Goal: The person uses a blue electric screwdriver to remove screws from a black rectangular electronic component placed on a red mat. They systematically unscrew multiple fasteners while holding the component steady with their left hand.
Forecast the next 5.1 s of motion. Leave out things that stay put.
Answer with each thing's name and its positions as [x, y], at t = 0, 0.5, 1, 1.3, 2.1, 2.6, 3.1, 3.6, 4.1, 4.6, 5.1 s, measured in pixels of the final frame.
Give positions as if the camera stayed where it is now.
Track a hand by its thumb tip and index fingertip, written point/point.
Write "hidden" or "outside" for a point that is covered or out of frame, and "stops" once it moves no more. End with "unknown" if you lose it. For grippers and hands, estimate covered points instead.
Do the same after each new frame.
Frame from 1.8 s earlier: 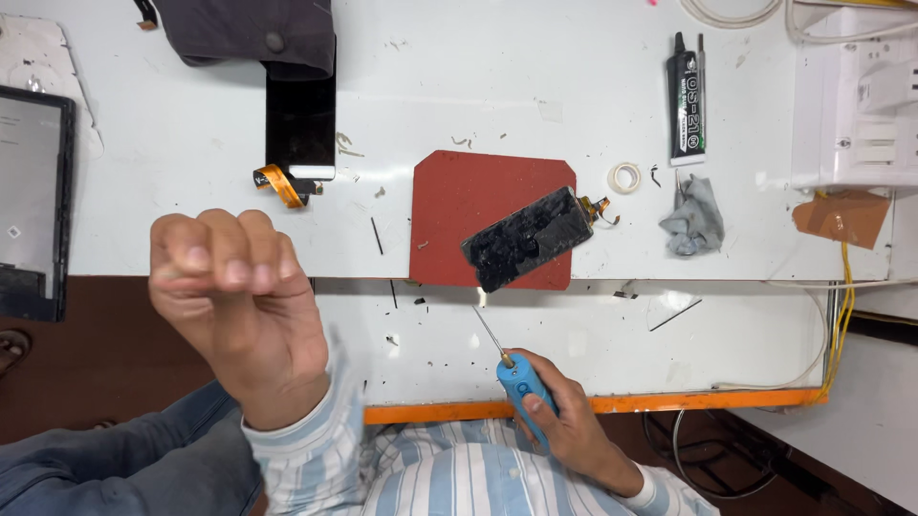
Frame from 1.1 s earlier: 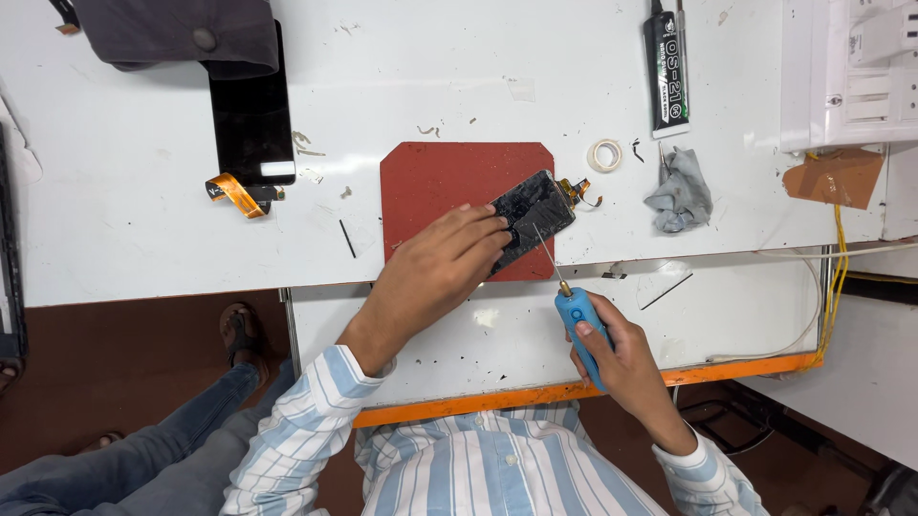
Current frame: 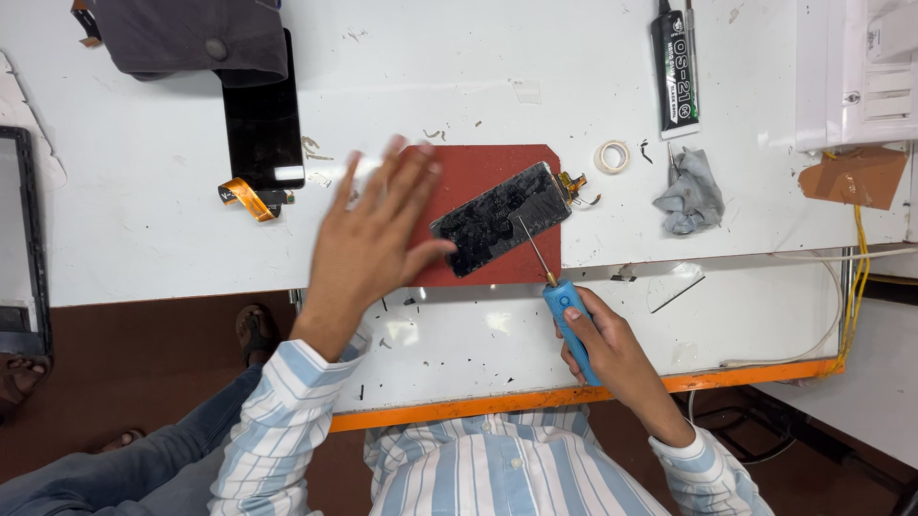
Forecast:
blue electric screwdriver: [571, 325] [574, 328] [562, 335] [565, 339] [570, 344] [568, 343] [566, 343] [559, 344] [591, 323] [567, 344] [552, 356]
left hand: [457, 252]/[437, 166] [499, 280]/[501, 240] [492, 283]/[511, 251] [485, 286]/[518, 265] [487, 291]/[523, 262] [487, 292]/[525, 266] [492, 303]/[529, 265] [491, 290]/[526, 262] [493, 295]/[524, 264] [507, 274]/[507, 252] [527, 283]/[535, 279]
right hand: [566, 309]/[549, 310] [572, 315]/[555, 302] [557, 321]/[541, 308] [561, 327]/[546, 310] [567, 329]/[550, 318] [566, 331]/[550, 317] [568, 330]/[549, 316] [564, 330]/[538, 312] [615, 311]/[579, 284] [575, 339]/[546, 311] [561, 353]/[529, 323]

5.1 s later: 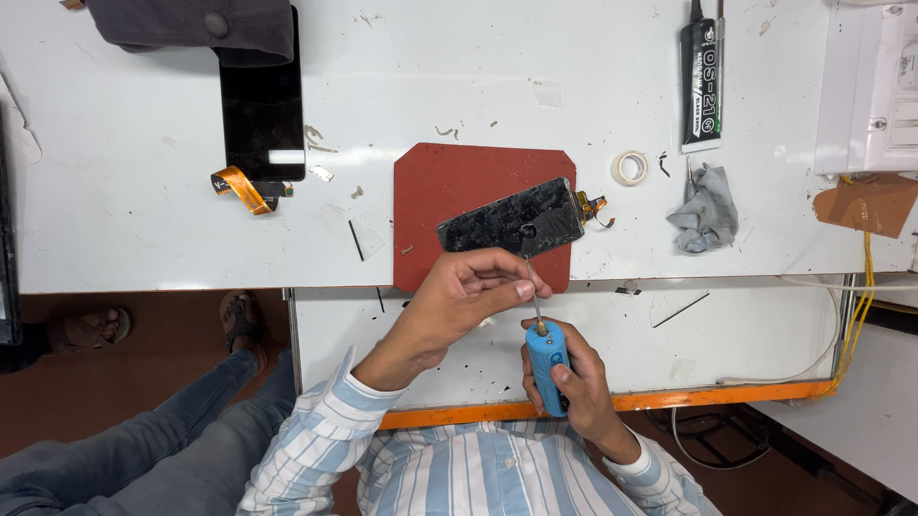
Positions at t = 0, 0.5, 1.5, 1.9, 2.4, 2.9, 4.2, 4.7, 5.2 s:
blue electric screwdriver: [548, 363] [546, 369] [578, 334] [576, 329] [577, 332] [569, 332] [582, 340] [557, 353] [543, 369]
left hand: [530, 289]/[537, 285] [520, 272]/[532, 264] [499, 275]/[520, 245] [502, 278]/[520, 242] [520, 283]/[530, 242] [525, 288]/[544, 242] [519, 270]/[523, 247] [530, 284]/[535, 276] [507, 281]/[514, 279]
right hand: [557, 361]/[525, 326] [559, 372]/[522, 335] [568, 329]/[562, 310] [565, 322]/[559, 301] [570, 319]/[557, 309] [568, 319]/[555, 297] [591, 334]/[562, 302] [564, 353]/[536, 319] [557, 370]/[518, 333]

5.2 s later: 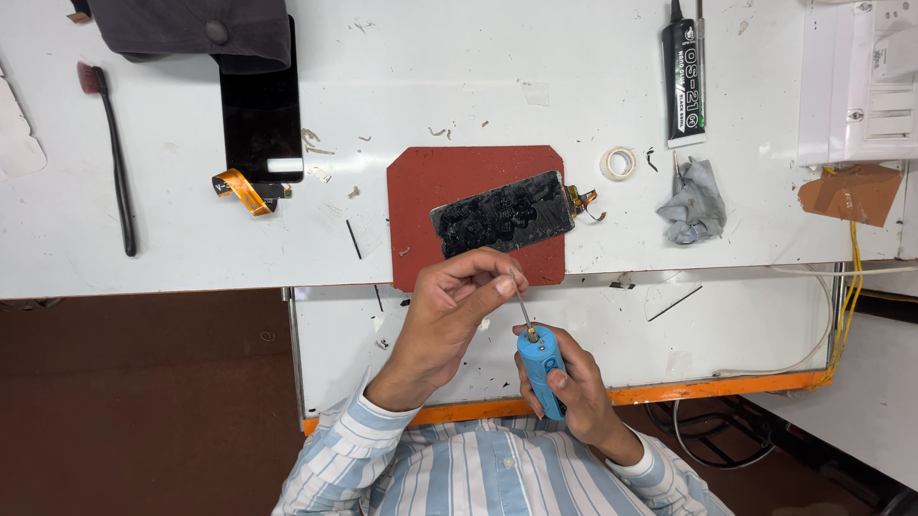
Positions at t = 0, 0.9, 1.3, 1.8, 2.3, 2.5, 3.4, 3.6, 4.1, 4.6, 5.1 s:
blue electric screwdriver: [542, 367] [523, 392] [538, 366] [533, 360] [525, 369] [523, 369] [521, 373] [515, 376] [507, 375] [509, 372] [520, 371]
left hand: [503, 278]/[510, 276] [245, 258]/[293, 284] [455, 288]/[471, 254] [481, 307]/[491, 268] [478, 313]/[489, 269] [476, 312]/[488, 269] [464, 319]/[489, 287] [464, 321]/[489, 285] [464, 322]/[489, 283] [464, 323]/[495, 284] [471, 324]/[498, 284]
right hand: [556, 367]/[517, 332] [517, 390]/[492, 356] [539, 346]/[511, 341] [537, 336]/[509, 335] [534, 343]/[496, 334] [531, 342]/[493, 332] [533, 343]/[489, 337] [530, 346]/[483, 338] [519, 345]/[477, 333] [522, 339]/[479, 322] [532, 336]/[484, 325]

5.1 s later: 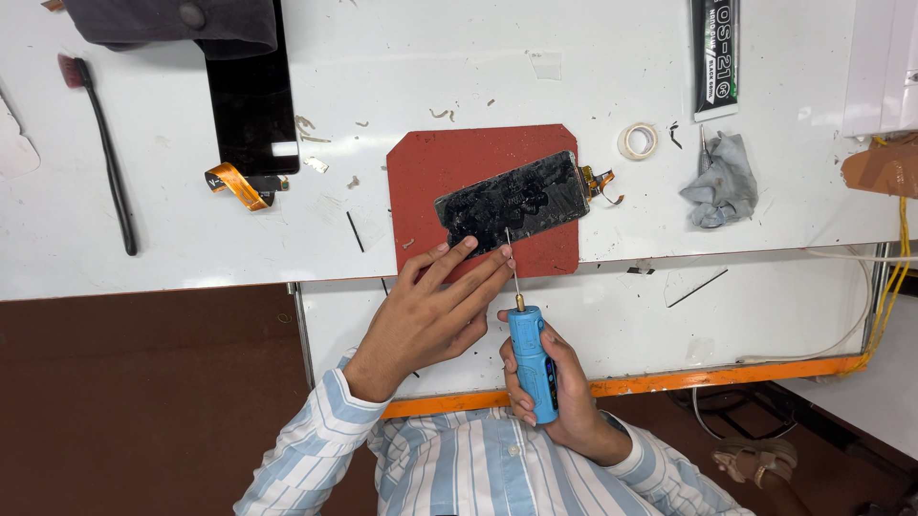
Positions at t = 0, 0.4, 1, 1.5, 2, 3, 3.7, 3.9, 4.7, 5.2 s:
blue electric screwdriver: [532, 358] [532, 357] [534, 357] [534, 355] [535, 353] [556, 343] [557, 337] [554, 336] [547, 334] [562, 329]
left hand: [482, 310]/[509, 270] [485, 311]/[512, 268] [489, 312]/[518, 268] [489, 310]/[520, 266] [495, 311]/[523, 265] [498, 313]/[532, 264] [495, 297]/[528, 251] [492, 297]/[528, 251] [493, 301]/[531, 250] [490, 283]/[527, 247]
right hand: [545, 323]/[495, 311] [547, 323]/[497, 309] [549, 323]/[501, 306] [549, 320]/[502, 301] [549, 315]/[504, 295] [565, 311]/[524, 293] [570, 302]/[523, 290] [567, 300]/[520, 286] [562, 305]/[520, 284] [580, 303]/[543, 274]

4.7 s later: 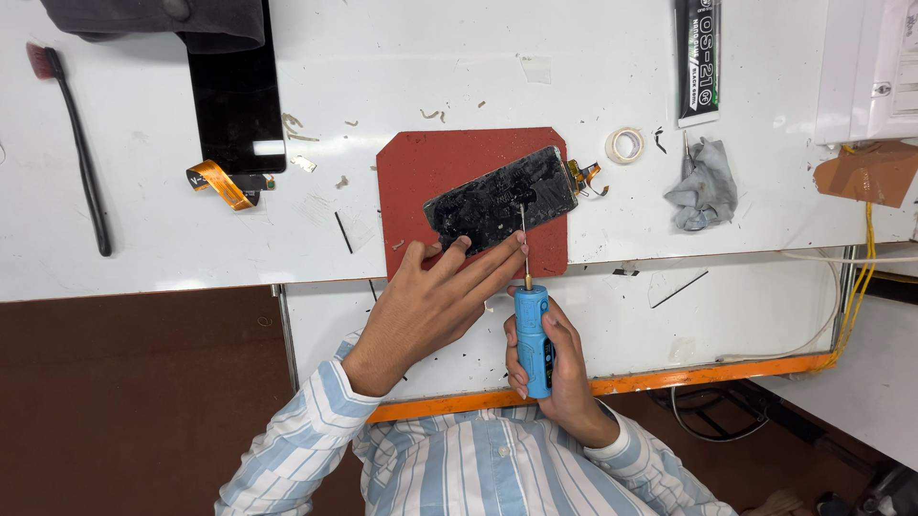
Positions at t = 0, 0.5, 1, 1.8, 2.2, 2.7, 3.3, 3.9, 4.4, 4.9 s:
left hand: [479, 303]/[518, 252] [477, 284]/[514, 248] [482, 294]/[498, 256] [477, 294]/[498, 256] [474, 293]/[486, 264] [471, 297]/[488, 260] [474, 298]/[491, 258] stops
right hand: [548, 306]/[506, 286] [567, 304]/[529, 275] [551, 315]/[527, 307] [550, 315]/[528, 304] [539, 328]/[520, 309] [542, 330]/[523, 318] [543, 328]/[523, 313] stops

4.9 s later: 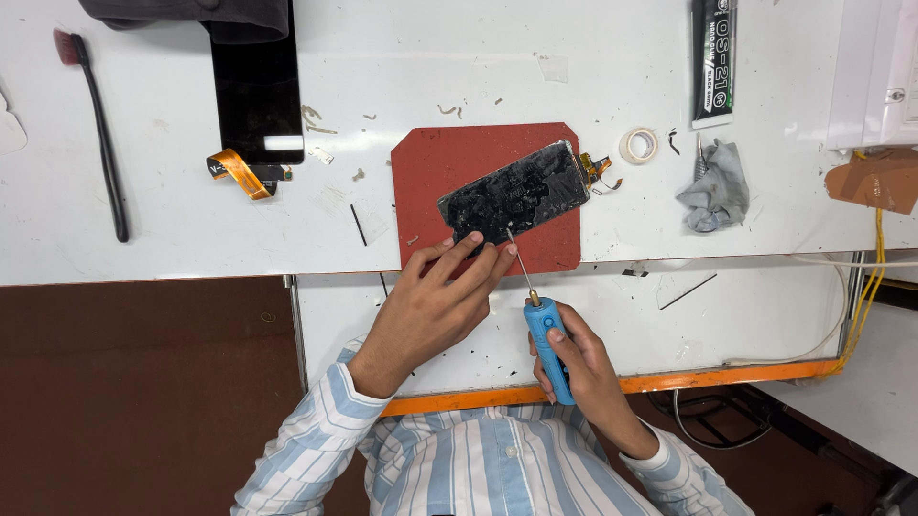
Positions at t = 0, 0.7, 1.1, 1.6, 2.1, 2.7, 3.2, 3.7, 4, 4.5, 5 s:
blue electric screwdriver: [549, 344] [550, 343] [548, 342] [549, 342] [550, 341] [562, 327] [597, 313] [593, 310] [596, 308] [571, 323] [566, 339]
left hand: [484, 297]/[505, 252] [486, 297]/[509, 251] [486, 297]/[511, 252] [485, 295]/[512, 249] [485, 295]/[516, 249] [488, 286]/[505, 248] [505, 239]/[508, 221] [499, 229]/[510, 206] [498, 200]/[487, 202] [503, 225]/[500, 202] [544, 257]/[564, 264]
right hand: [550, 330]/[532, 309] [552, 327]/[529, 312] [551, 327]/[529, 311] [553, 325]/[530, 310] [552, 325]/[529, 309] [561, 313]/[542, 293] [605, 295]/[580, 280] [599, 292]/[576, 277] [604, 290]/[578, 269] [577, 312]/[548, 281] [578, 334]/[543, 295]

